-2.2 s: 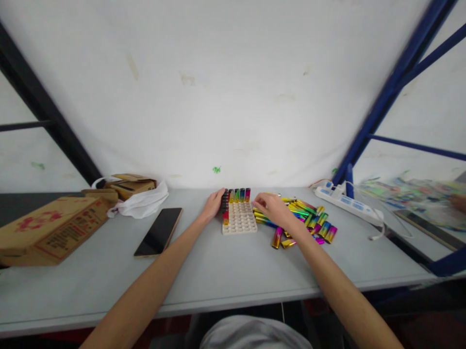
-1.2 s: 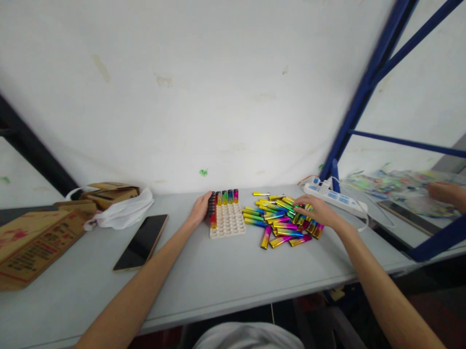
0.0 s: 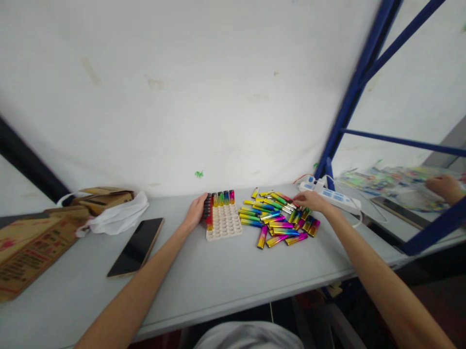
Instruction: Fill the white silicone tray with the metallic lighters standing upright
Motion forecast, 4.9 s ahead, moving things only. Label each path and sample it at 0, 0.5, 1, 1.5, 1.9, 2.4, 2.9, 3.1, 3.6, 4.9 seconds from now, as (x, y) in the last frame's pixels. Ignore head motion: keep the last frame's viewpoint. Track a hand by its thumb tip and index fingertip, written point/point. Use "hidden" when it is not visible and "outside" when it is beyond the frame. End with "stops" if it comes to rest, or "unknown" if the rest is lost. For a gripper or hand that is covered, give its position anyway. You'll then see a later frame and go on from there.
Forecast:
red and gold metallic lighter: (293, 201) (286, 188) (236, 212) (235, 214) (234, 213) (218, 225) (209, 228) stops
red and gold metallic lighter: hidden (290, 200) (290, 200) (290, 200) (290, 200) (290, 200) (290, 200) (290, 200) (292, 198) (234, 209)
right hand: (294, 202)/(294, 203) (293, 186)/(291, 184) (235, 200)/(231, 203) (227, 214)/(236, 223) (228, 212)/(235, 222) (218, 221)/(226, 228) (212, 228)/(217, 224) (213, 229)/(218, 227) (292, 195)/(292, 193) (231, 198)/(233, 210)

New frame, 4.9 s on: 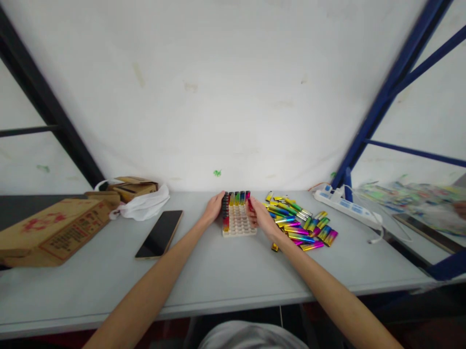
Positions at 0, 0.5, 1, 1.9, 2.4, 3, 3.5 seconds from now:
red and gold metallic lighter: (251, 208) (253, 213) (246, 217) (226, 227) stops
right hand: (250, 197)/(249, 210) (250, 203)/(254, 218) (247, 204)/(241, 216) (225, 231)/(233, 230) (275, 189)/(274, 190) (267, 188)/(271, 187) (263, 191)/(264, 188)

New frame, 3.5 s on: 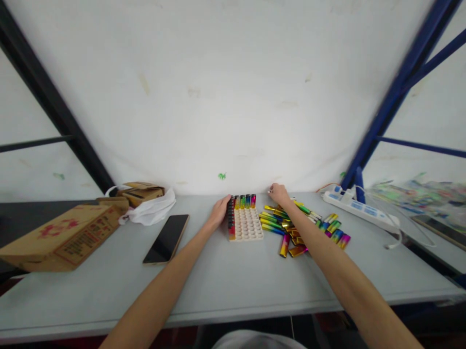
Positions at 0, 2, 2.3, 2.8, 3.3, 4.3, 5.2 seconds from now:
gold metallic lighter: (271, 192) hidden (252, 213) (237, 205) stops
gold metallic lighter: hidden (287, 201) (287, 201) (287, 201) (287, 201) (280, 204) (259, 206)

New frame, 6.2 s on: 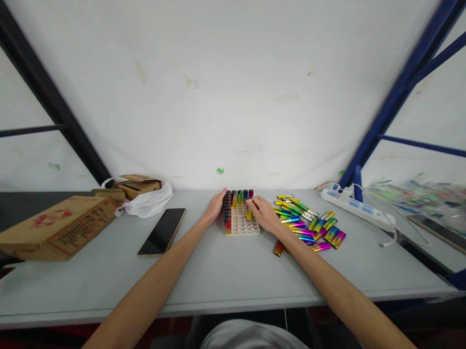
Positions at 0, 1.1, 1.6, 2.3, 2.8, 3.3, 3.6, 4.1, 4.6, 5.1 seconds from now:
gold metallic lighter: (249, 211) (235, 205) stops
gold metallic lighter: hidden (282, 198) (282, 198) (280, 197) (272, 189) (260, 200) (253, 206) (252, 203) (238, 205) (236, 210)
right hand: (248, 201)/(252, 210) (233, 202)/(237, 203) (275, 187)/(277, 200) (286, 199)/(284, 199) (273, 185)/(271, 188) unknown

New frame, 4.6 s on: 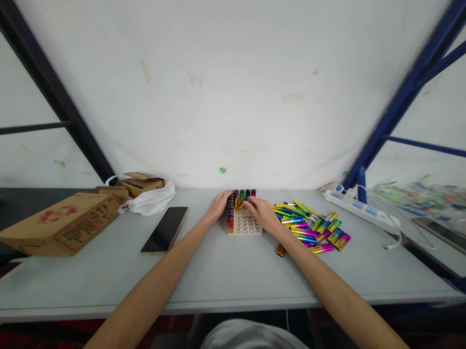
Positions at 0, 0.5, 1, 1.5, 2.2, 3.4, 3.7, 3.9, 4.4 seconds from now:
gold metallic lighter: hidden hidden hidden (283, 205) (283, 204) (266, 192) (258, 192) (259, 196) (257, 203)
right hand: (245, 203)/(248, 209) (239, 206)/(241, 207) (280, 198)/(273, 190) (291, 195)/(287, 186) (286, 200)/(279, 197) (273, 190)/(273, 192) (265, 194)/(265, 195) (262, 197)/(262, 193) (252, 198)/(254, 209)

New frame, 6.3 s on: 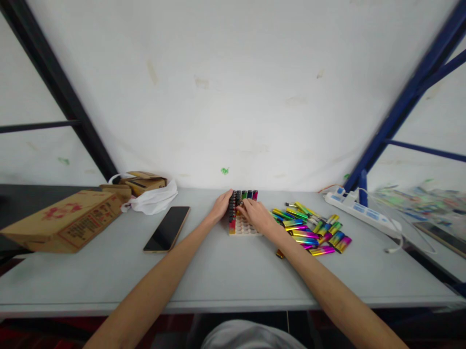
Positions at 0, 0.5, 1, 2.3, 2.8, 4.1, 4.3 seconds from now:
gold metallic lighter: (292, 205) (292, 205) (292, 205) (274, 194) (265, 205) (243, 211) (240, 214)
right hand: (238, 208)/(241, 209) (250, 205)/(253, 207) (309, 210)/(306, 203) (271, 193)/(269, 197) (260, 201)/(268, 214) (246, 206)/(250, 215) (241, 211)/(244, 213)

